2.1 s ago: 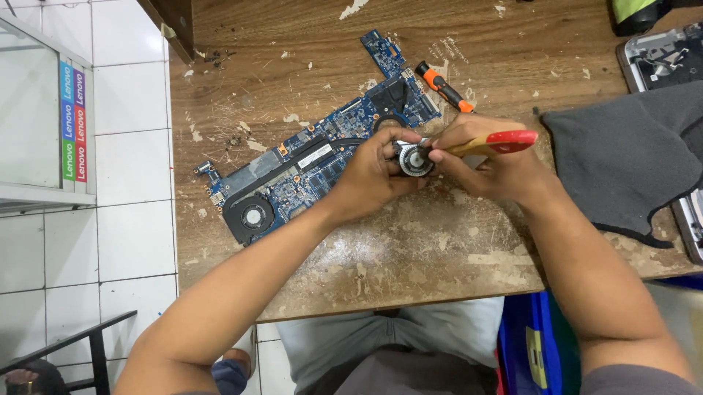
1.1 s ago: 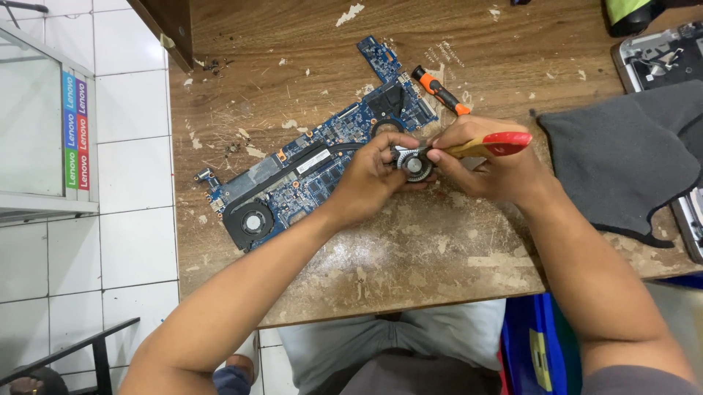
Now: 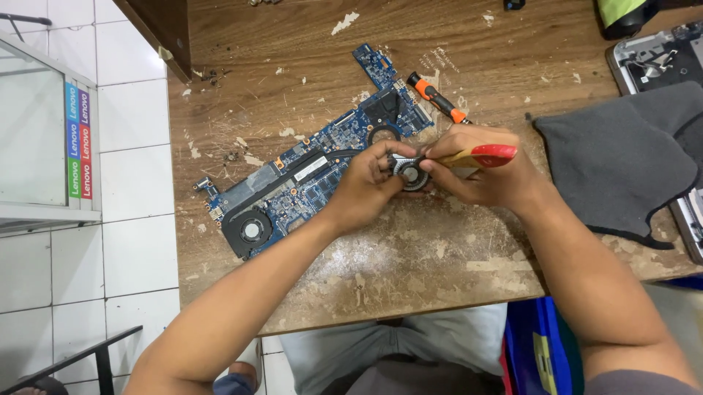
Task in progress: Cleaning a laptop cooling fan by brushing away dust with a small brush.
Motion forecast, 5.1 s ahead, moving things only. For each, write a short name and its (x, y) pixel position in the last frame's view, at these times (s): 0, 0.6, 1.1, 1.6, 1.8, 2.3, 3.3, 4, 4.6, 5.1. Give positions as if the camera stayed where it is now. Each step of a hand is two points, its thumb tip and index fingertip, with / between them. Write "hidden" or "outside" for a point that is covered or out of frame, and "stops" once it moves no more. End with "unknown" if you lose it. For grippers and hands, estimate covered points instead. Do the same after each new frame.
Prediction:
wooden brush with red-tipped handle: (467, 158) (461, 160) (466, 148) (456, 152) (453, 148) (454, 140) (457, 141) (453, 154) (449, 164) (451, 158)
left hand: (410, 176)/(420, 150) (414, 195)/(422, 150) (419, 200)/(419, 146) (420, 198)/(418, 143) (419, 199)/(417, 141) (418, 197)/(417, 140) stops
right hand: (421, 163)/(427, 160) (423, 165)/(428, 165) (424, 159)/(425, 157) (417, 167)/(414, 161) (412, 167)/(409, 159) (418, 155)/(415, 151) (422, 157)/(419, 148) (416, 171)/(411, 162) (417, 181)/(407, 175) (418, 174)/(411, 169)

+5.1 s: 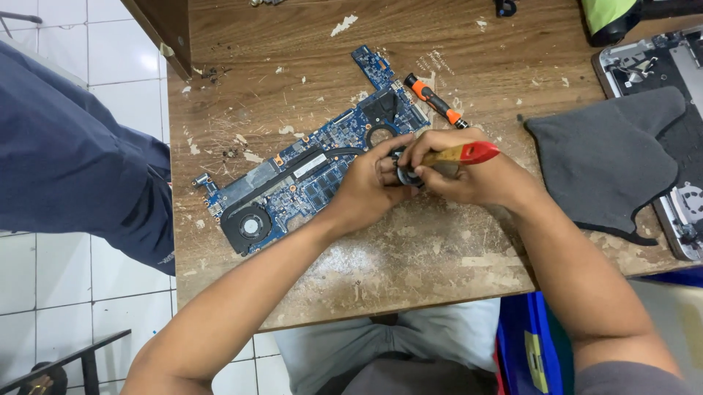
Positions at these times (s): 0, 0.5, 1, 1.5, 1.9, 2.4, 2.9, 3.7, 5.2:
wooden brush with red-tipped handle: (448, 156) (449, 133) (450, 140) (452, 147) (451, 152) (445, 164) (457, 143) (446, 138) (445, 155)
right hand: (416, 171)/(410, 166) (417, 148)/(417, 143) (414, 158)/(412, 152) (412, 165)/(410, 159) (415, 168)/(410, 163) (417, 186)/(409, 180) (419, 156)/(419, 151) (412, 150)/(411, 145) (425, 178)/(407, 165)

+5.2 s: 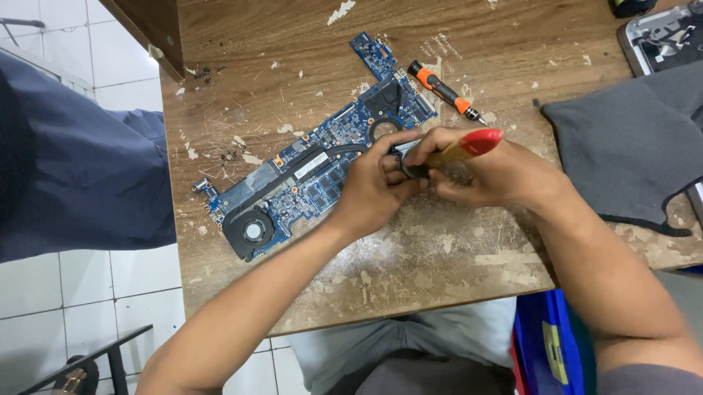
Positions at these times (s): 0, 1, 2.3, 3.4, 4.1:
small round laptop cooling fan: (409, 158) (416, 166) (419, 167) (422, 171) (417, 174)
wooden brush with red-tipped handle: (454, 153) (471, 167) (468, 155) (450, 135) (447, 143)
left hand: (427, 189)/(416, 134) (432, 198)/(424, 151) stops
right hand: (432, 178)/(413, 165) (454, 188)/(433, 190) (439, 183)/(424, 176) (413, 160)/(427, 149) (401, 161)/(414, 163)

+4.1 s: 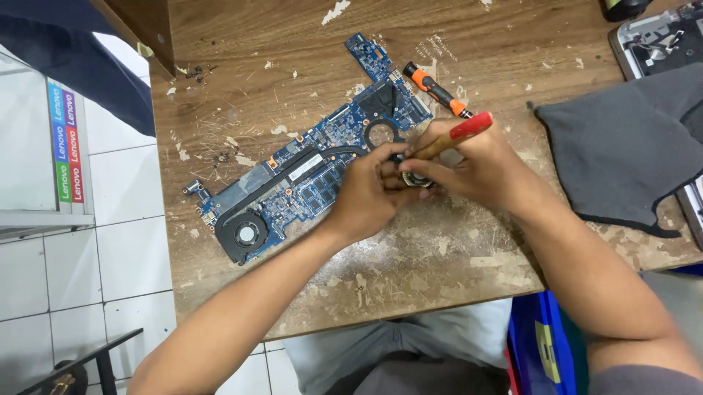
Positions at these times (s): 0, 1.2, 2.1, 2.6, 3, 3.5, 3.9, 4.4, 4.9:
wooden brush with red-tipped handle: (445, 142) (456, 150) (464, 169) (474, 161) (488, 152) (469, 137) (476, 146) (503, 132) (471, 145)
right hand: (399, 160)/(412, 162) (414, 179)/(411, 173) (434, 185)/(430, 188) (449, 179)/(440, 185) (446, 175)/(444, 180) (434, 164)/(427, 160) (434, 170)/(436, 167) (443, 165)/(442, 160) (424, 172)/(425, 167)

